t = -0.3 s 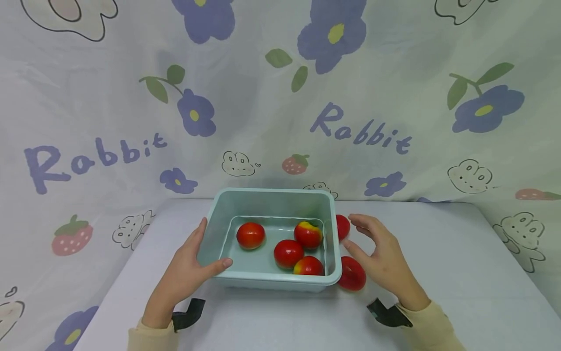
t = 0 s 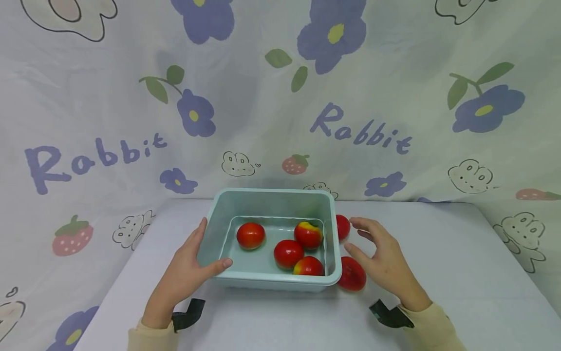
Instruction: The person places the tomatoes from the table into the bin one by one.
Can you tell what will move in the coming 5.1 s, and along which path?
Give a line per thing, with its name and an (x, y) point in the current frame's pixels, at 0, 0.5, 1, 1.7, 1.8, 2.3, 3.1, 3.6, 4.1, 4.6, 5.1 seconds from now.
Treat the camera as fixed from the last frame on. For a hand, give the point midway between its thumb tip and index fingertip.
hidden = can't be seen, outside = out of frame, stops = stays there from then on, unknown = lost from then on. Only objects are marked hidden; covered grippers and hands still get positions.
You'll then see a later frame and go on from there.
red tomato with yellow top and green stem: (352, 274) (352, 274) (352, 274) (349, 273) (349, 272) (350, 270) (356, 265) (363, 254) (368, 247) (368, 243) (354, 243)
right hand: (340, 234) (339, 241) (333, 250) (327, 263) (327, 264) (327, 272) (335, 263) (346, 248) (354, 240) (354, 236) (342, 233)

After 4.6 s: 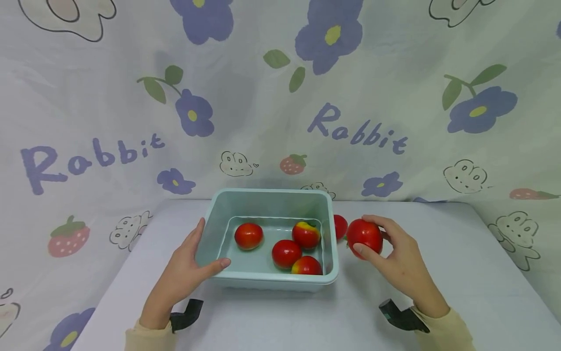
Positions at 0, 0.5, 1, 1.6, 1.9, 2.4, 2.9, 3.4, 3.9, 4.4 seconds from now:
red tomato with yellow top and green stem: (365, 238) (353, 235) (334, 234) (303, 243) (294, 245) (286, 248) (262, 268) stops
right hand: (351, 234) (340, 232) (320, 231) (287, 242) (275, 246) (268, 250) (277, 242) (303, 223) (326, 208) (334, 205)

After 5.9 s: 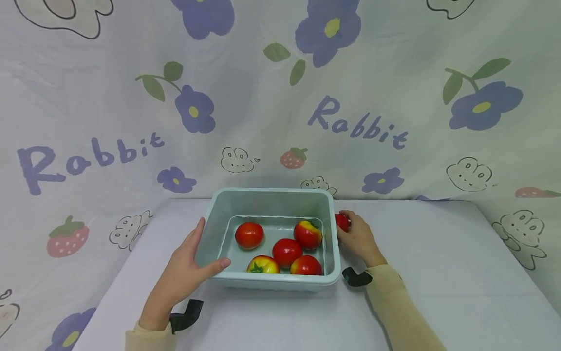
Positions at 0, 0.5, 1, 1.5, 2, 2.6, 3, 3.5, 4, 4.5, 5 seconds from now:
red tomato: (342, 222) (343, 220) (345, 215) (347, 209) (352, 203) (348, 203) (340, 206) (329, 211) (320, 218) (313, 226) (312, 238)
right hand: (329, 220) (330, 216) (333, 209) (338, 203) (345, 198) (340, 198) (331, 202) (319, 209) (309, 216) (300, 225) (297, 233)

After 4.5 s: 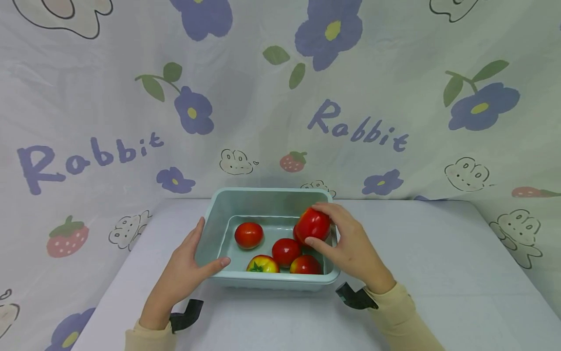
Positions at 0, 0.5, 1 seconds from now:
red tomato: (313, 226) (311, 238) (309, 241)

